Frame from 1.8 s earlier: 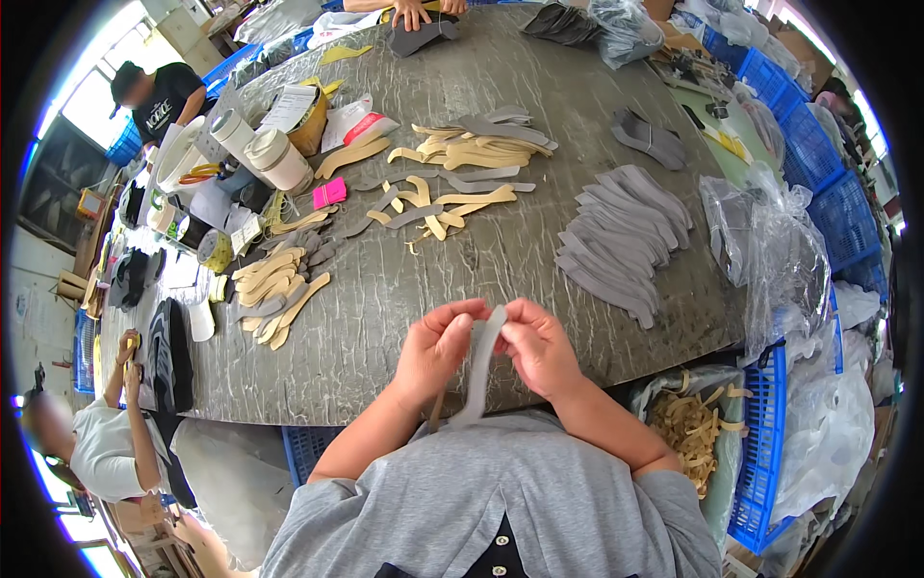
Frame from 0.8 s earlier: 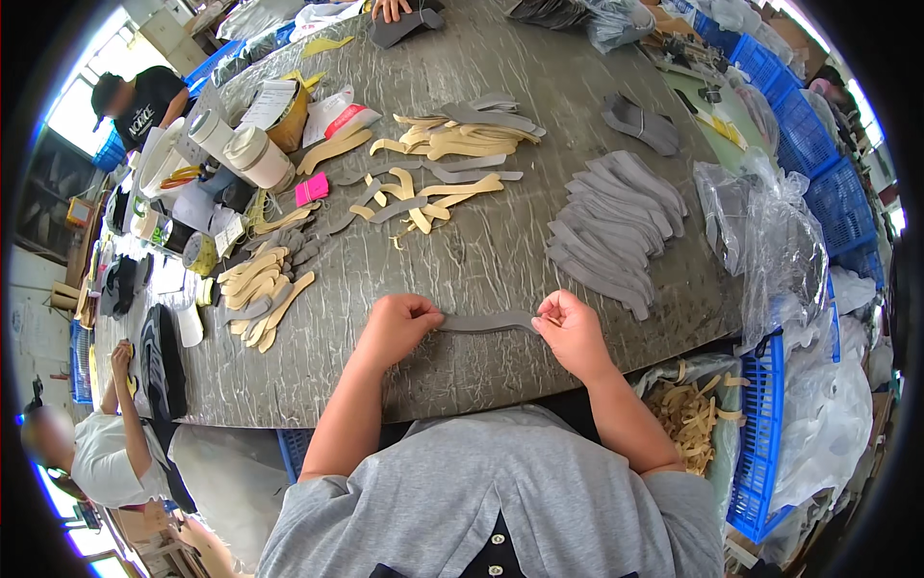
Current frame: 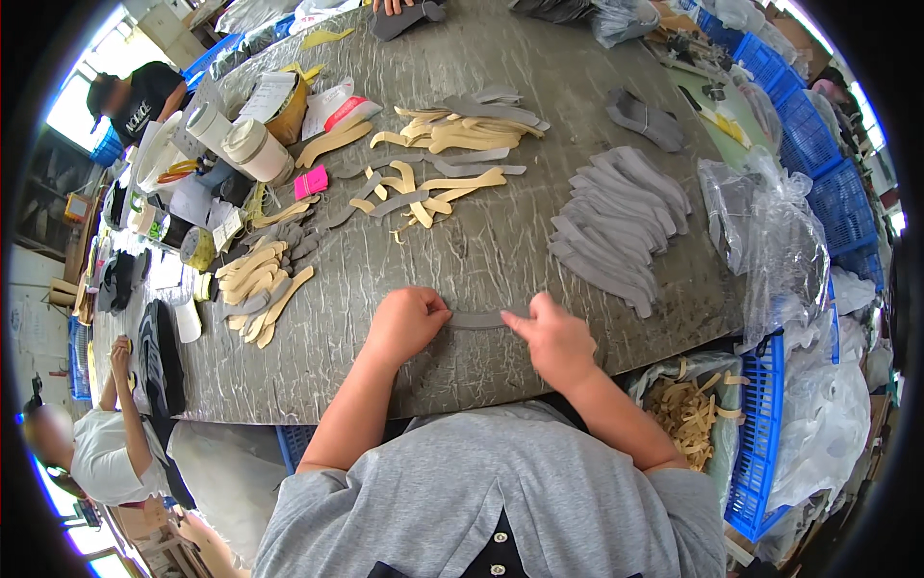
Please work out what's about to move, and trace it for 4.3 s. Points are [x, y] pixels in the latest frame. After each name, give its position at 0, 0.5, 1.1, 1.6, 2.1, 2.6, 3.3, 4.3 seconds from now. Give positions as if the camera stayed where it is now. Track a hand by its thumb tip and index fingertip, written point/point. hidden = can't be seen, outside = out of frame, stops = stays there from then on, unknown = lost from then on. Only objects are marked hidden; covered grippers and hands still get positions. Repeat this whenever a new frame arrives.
gray curved fabric strip: [485, 319] [562, 286] [593, 286] hidden hidden hidden hidden hidden
stack of gray fabric strips: [606, 256] [606, 256] [606, 256] [616, 228] [611, 245] [612, 265] [586, 311] [562, 302]
left hand: [445, 315]/[438, 310] [441, 282]/[434, 257] [530, 271]/[542, 213] [570, 256]/[601, 188] [582, 276]/[601, 214] [582, 284]/[604, 232] [565, 311]/[569, 283] [497, 227]/[507, 233]
right hand: [527, 329]/[524, 318] [570, 298]/[575, 286] [657, 356]/[691, 336] [601, 264]/[642, 218] [607, 277]/[635, 227] [613, 293]/[637, 250] [586, 345]/[612, 284] [579, 338]/[606, 276]

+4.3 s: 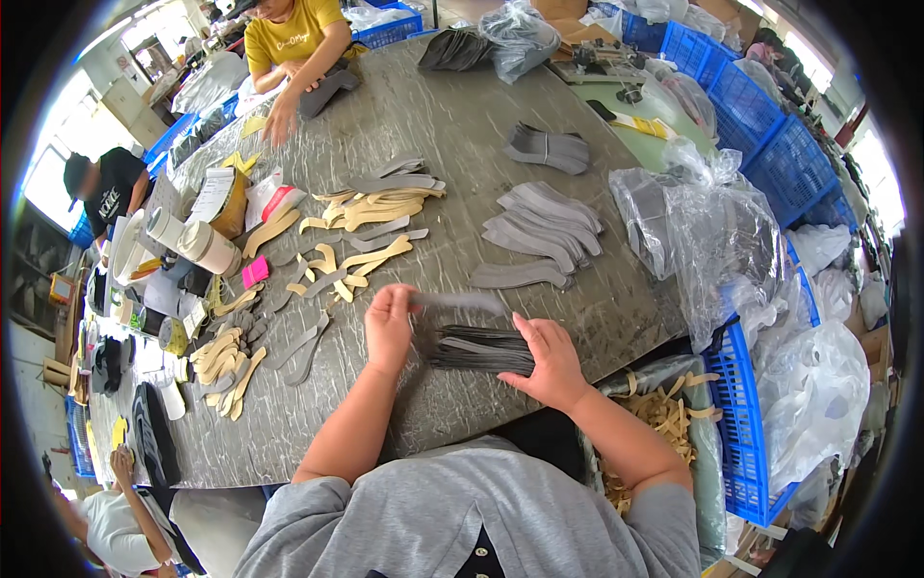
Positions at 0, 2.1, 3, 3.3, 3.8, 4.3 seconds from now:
stack of gray fabric strips: [541, 231] [541, 231] [542, 225] [546, 229] [537, 249] [524, 267]
left hand: [410, 290]/[421, 293] [483, 367]/[477, 316] [492, 290]/[496, 267] [501, 268]/[524, 230] [508, 274]/[508, 242] [508, 277]/[503, 258]
right hand: [506, 378]/[515, 316] [485, 363]/[490, 318] [527, 275]/[534, 253] [524, 283]/[532, 272] [521, 300]/[530, 288] [530, 298]/[543, 283]

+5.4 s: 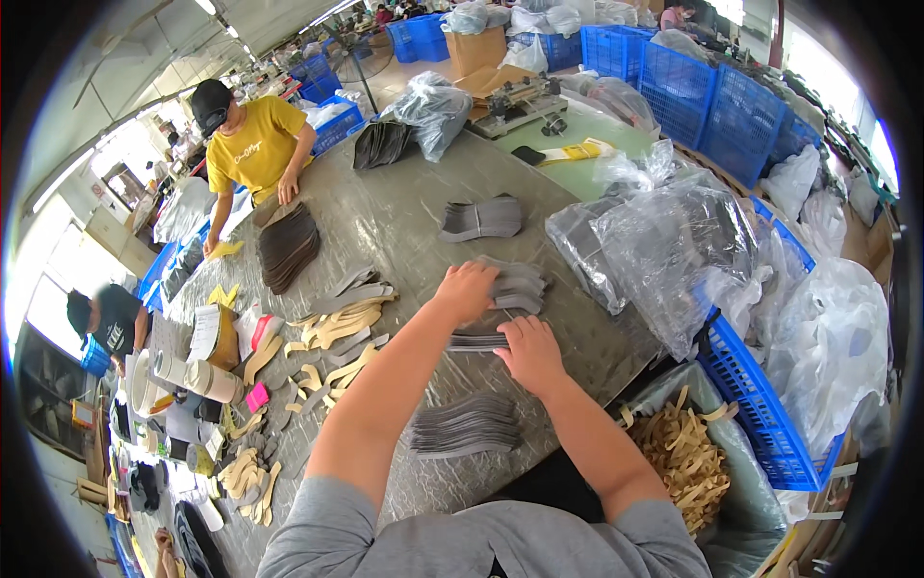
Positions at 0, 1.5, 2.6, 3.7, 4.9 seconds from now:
stack of gray fabric strips: [487, 338] [486, 381] [484, 365] stops
left hand: [489, 302]/[495, 274] [484, 331]/[483, 313] [488, 329]/[482, 305] [479, 345]/[474, 327] [462, 329]/[463, 316]
right hand: [497, 353]/[502, 329] [508, 391]/[507, 369] [503, 380]/[505, 356] [503, 385]/[505, 360] [507, 382]/[504, 348]

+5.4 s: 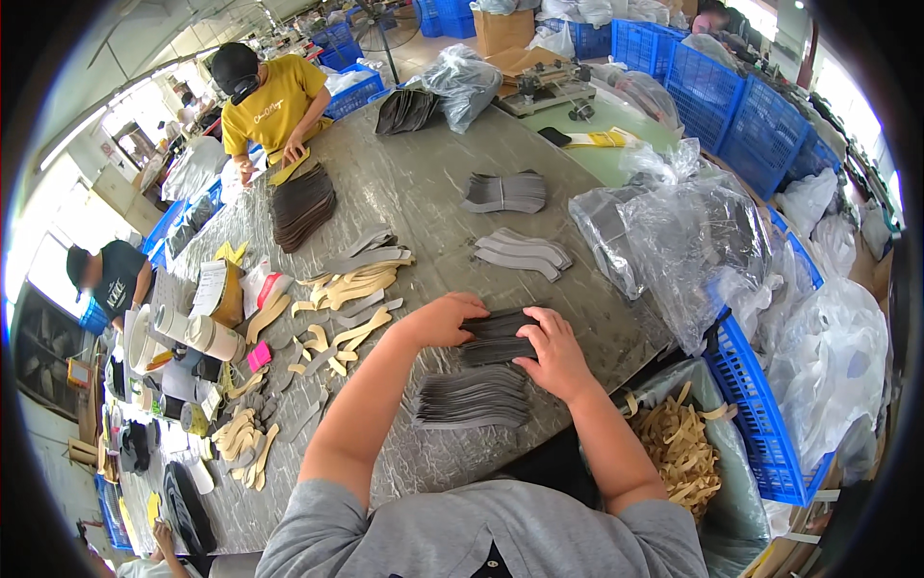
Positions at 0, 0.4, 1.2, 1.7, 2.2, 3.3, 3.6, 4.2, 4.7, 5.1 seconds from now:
stack of gray fabric strips: [497, 337] [497, 341] [492, 329] [491, 329] [483, 337] [494, 326] [499, 315] [512, 304] [468, 445] hidden
left hand: [472, 336]/[488, 314] [481, 326]/[492, 306] [496, 287]/[497, 253] [494, 285]/[501, 256] [471, 307]/[473, 298] [487, 356]/[486, 292] [490, 350]/[488, 287] [498, 348]/[492, 283] [464, 471]/[452, 421] [469, 358]/[469, 346]
right hand: [518, 359]/[523, 333] [517, 367]/[516, 334] [507, 348]/[512, 304] [500, 354]/[513, 308] [493, 352]/[509, 295] [495, 351]/[509, 300] [499, 339]/[523, 288] [508, 342]/[535, 284] [476, 474]/[483, 421] [478, 444]/[482, 376]

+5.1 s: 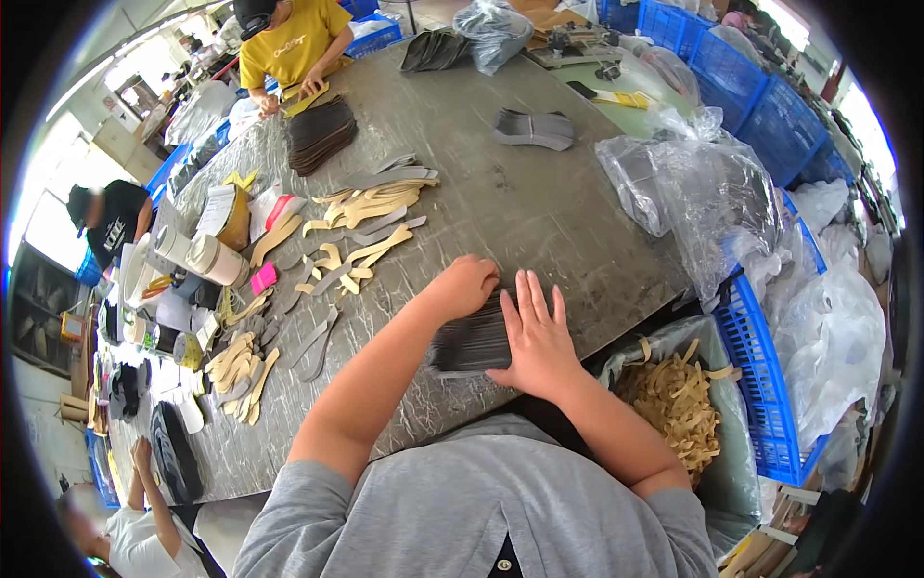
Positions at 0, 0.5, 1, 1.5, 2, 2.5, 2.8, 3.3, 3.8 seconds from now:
stack of gray fabric strips: [482, 335] [472, 335] [472, 336] [467, 338] [489, 323] [462, 288] [414, 307] [423, 335] [462, 351]
left hand: [491, 282]/[491, 271] [469, 291]/[476, 284] [461, 279]/[467, 275] [480, 309]/[483, 278] [485, 353]/[477, 273] [272, 289]/[271, 289] [350, 318]/[349, 313] [379, 343]/[394, 310] [341, 330]/[357, 306]
right hand: [495, 372]/[506, 297] [492, 372]/[497, 289] [493, 378]/[497, 301] [493, 366]/[488, 285] [501, 356]/[491, 273] [457, 350]/[457, 272] [433, 340]/[395, 282] [433, 386]/[383, 330] [543, 384]/[410, 326]

